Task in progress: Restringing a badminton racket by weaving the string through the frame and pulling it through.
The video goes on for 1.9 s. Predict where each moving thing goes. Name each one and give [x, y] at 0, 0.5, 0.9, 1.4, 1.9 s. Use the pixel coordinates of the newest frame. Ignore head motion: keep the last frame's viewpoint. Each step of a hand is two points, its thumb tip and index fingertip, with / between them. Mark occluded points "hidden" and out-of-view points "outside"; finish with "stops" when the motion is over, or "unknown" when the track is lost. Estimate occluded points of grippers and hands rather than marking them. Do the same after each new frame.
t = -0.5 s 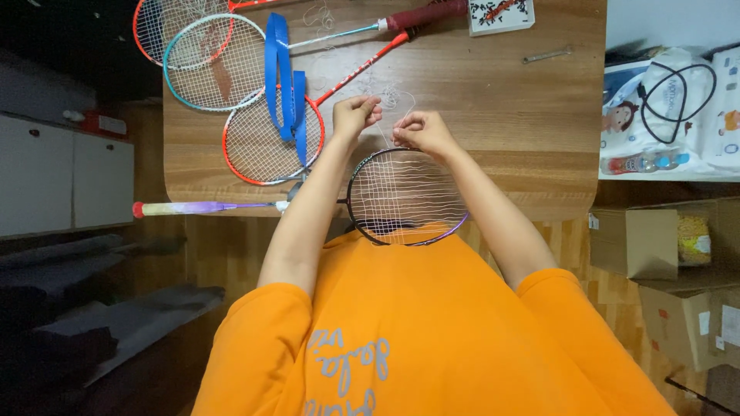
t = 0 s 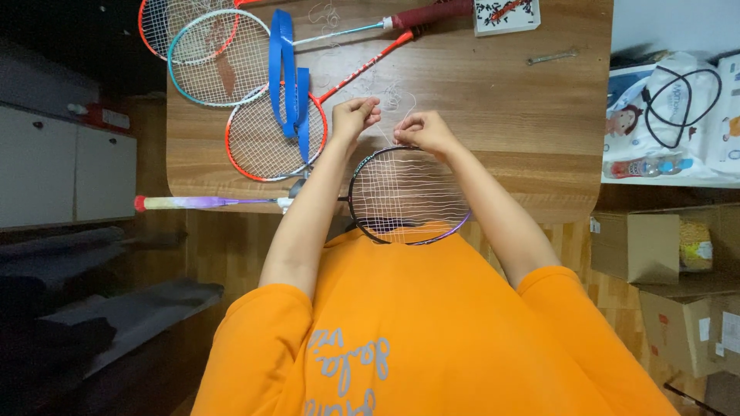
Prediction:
left hand: [370, 99]/[375, 100] [368, 102]/[373, 102] [383, 118]/[385, 119] [400, 121]/[397, 118] [398, 115]/[394, 117]
right hand: [396, 132]/[398, 127] [397, 137]/[399, 133] [397, 140]/[397, 136] [397, 140]/[401, 139] [397, 152]/[399, 149]

